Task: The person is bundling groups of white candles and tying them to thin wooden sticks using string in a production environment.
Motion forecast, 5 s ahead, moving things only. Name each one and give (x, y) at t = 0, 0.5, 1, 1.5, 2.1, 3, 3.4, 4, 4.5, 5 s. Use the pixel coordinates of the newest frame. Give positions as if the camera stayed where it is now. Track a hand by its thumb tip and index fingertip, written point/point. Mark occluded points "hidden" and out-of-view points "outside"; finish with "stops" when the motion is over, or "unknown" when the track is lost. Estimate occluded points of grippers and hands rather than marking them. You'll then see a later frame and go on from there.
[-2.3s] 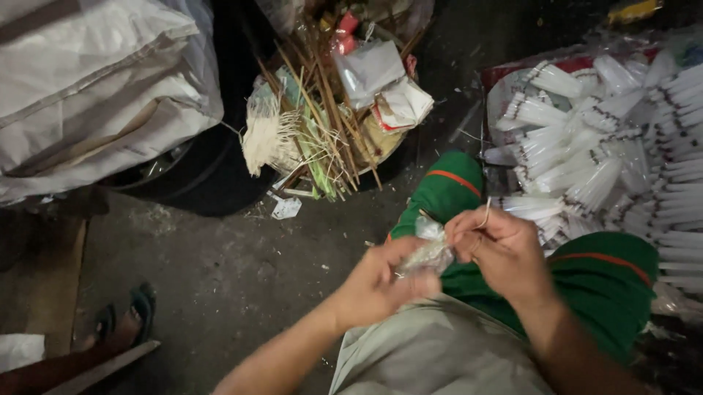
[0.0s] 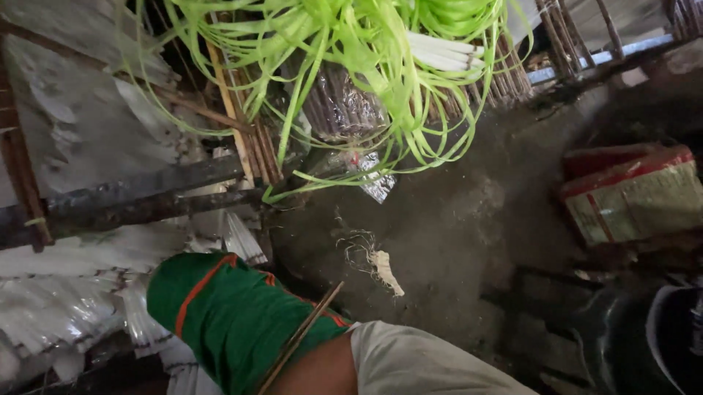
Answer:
bagged bundle of white candles: hidden hidden hidden (380, 293) (375, 283) (373, 292) (419, 240) (468, 211) (464, 215) (464, 215)
long thin wooden stick: (299, 338) (299, 338) (299, 338) (299, 338) (299, 338) (299, 338) (299, 338) (299, 338) (299, 338) (450, 325)

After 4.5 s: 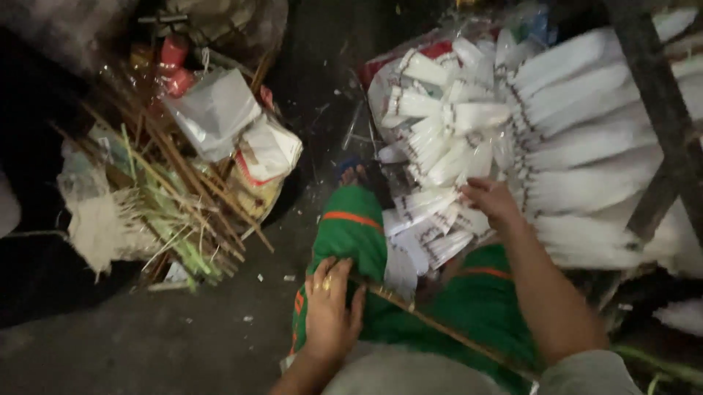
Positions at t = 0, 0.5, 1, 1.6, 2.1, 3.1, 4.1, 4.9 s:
long thin wooden stick: (450, 332) (437, 333) (484, 304) (497, 288) (481, 280) (493, 286) (462, 374) outside
bunch of white candles: (403, 263) (403, 263) (423, 257) (424, 267) (437, 269) (472, 273) (521, 275) (361, 284)
left hand: (360, 287)/(351, 262) (396, 313)/(394, 312) (413, 306)/(415, 294) (406, 300)/(404, 287) (397, 294)/(394, 280) (399, 300)/(396, 287) (456, 358)/(463, 334) (385, 357)/(381, 333)
right hand: (462, 188)/(468, 181) (436, 341)/(430, 318) (426, 299)/(427, 287) (450, 273)/(448, 270) (527, 265)/(517, 263) (554, 283)/(550, 292) (635, 326)/(608, 310) (387, 300)/(387, 257)

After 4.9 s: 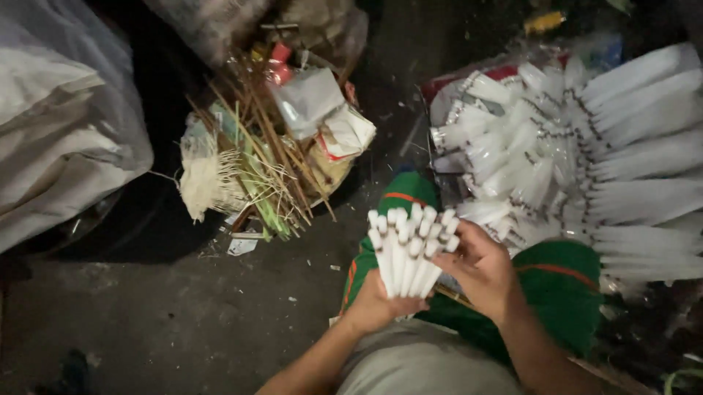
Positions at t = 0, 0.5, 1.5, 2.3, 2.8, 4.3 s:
bunch of white candles: (409, 255) (406, 273) (421, 288) (425, 287) (416, 271) (480, 250)
left hand: (427, 308)/(426, 289) (418, 307)/(413, 269) (425, 320)/(419, 311) (425, 320)/(426, 303) (427, 317)/(423, 292) (248, 132)/(249, 118)
right hand: (436, 254)/(439, 220) (441, 267)/(456, 239) (444, 278)/(451, 258) (431, 278)/(426, 249) (403, 253)/(406, 223) (496, 231)/(462, 208)

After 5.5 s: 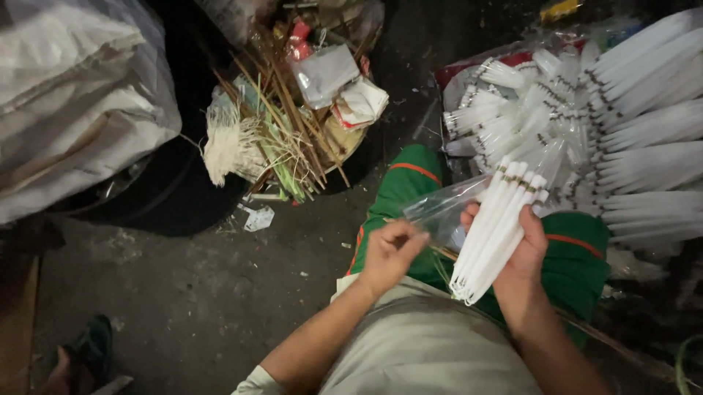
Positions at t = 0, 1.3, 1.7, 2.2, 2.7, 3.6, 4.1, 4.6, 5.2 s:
bunch of white candles: (494, 233) (469, 237) (451, 244) (465, 238) (469, 235) (446, 252) (447, 259) (462, 252) (411, 218)
clear plastic bag: (443, 211) (428, 196) (417, 211) (420, 189) (403, 179) (433, 166) (443, 174) (421, 161) (423, 199)
left hand: (432, 236)/(422, 243) (417, 217)/(406, 184) (420, 218)/(410, 204) (439, 215)/(438, 213) (392, 194)/(397, 157) (413, 214)/(431, 168) (426, 217)/(454, 211) (418, 235)/(464, 204) (411, 234)/(403, 181)
right hand: (529, 201)/(492, 194) (489, 205)/(454, 181) (463, 217)/(439, 213) (487, 228)/(453, 211) (493, 221)/(446, 206) (428, 249)/(432, 226) (427, 219)/(443, 199) (446, 232)/(443, 221) (440, 213)/(430, 194)

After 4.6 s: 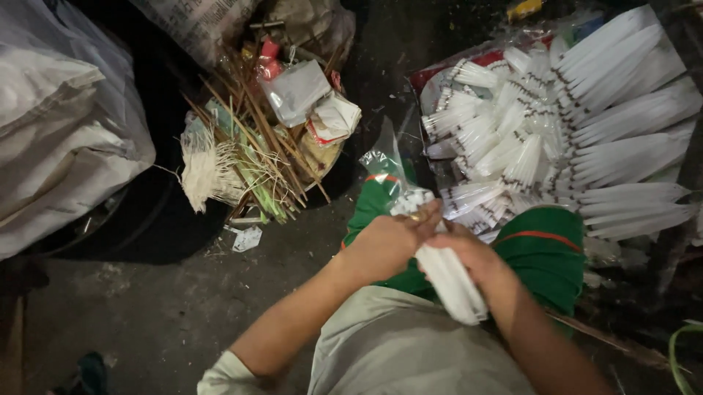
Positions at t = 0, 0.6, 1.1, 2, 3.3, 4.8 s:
bunch of white candles: (442, 263) (386, 235) (408, 191) (385, 194) (387, 216) (405, 250)
clear plastic bag: (393, 176) (396, 216) (406, 183) (383, 180) (387, 221) (405, 250)
left hand: (397, 250)/(439, 215) (387, 252)/(374, 200) (393, 214)/(381, 156) (391, 225)/(383, 201) (404, 237)/(410, 232) (406, 255)/(406, 272)
right hand: (424, 245)/(421, 233) (414, 228)/(403, 210) (431, 211)/(448, 162) (388, 232)/(391, 206) (398, 279)/(393, 282) (290, 187)/(285, 186)

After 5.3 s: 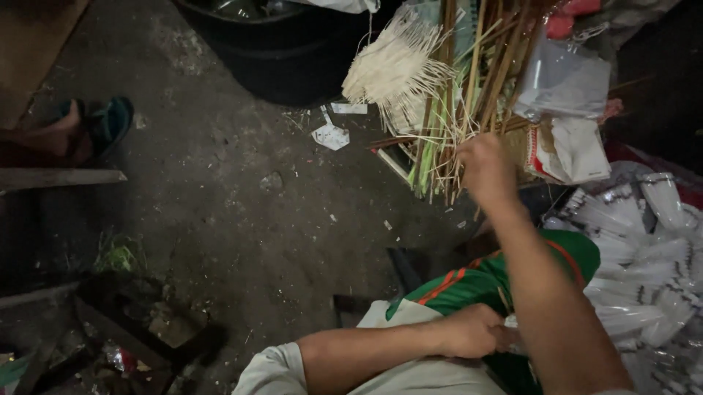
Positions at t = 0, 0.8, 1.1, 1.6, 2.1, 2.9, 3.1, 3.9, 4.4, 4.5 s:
bunch of white candles: (514, 332) (513, 329) (535, 330) (537, 326) (552, 339) (539, 350) (521, 338) (531, 356) (589, 371) (592, 389)
clear plastic bag: (514, 332) (513, 329) (533, 330) (534, 326) (547, 337) (537, 348) (519, 336) (529, 355) (586, 372) (590, 391)
short white string: hidden hidden (526, 116) (577, 231) hidden hidden hidden (472, 296) outside outside
left hand: (511, 338)/(493, 351) (522, 332)/(501, 348) (520, 328)/(499, 344) (505, 330)/(475, 338) (522, 322)/(513, 326) (488, 336)/(491, 345) (493, 320)/(475, 323) (483, 346)/(474, 354) (535, 369)/(537, 378) outside
right hand: (466, 152)/(459, 155) (457, 150)/(457, 152) (538, 104)/(544, 106) (668, 230)/(662, 244) outside (491, 308)/(481, 315) (508, 283)/(508, 264) (483, 307)/(477, 309) outside outside

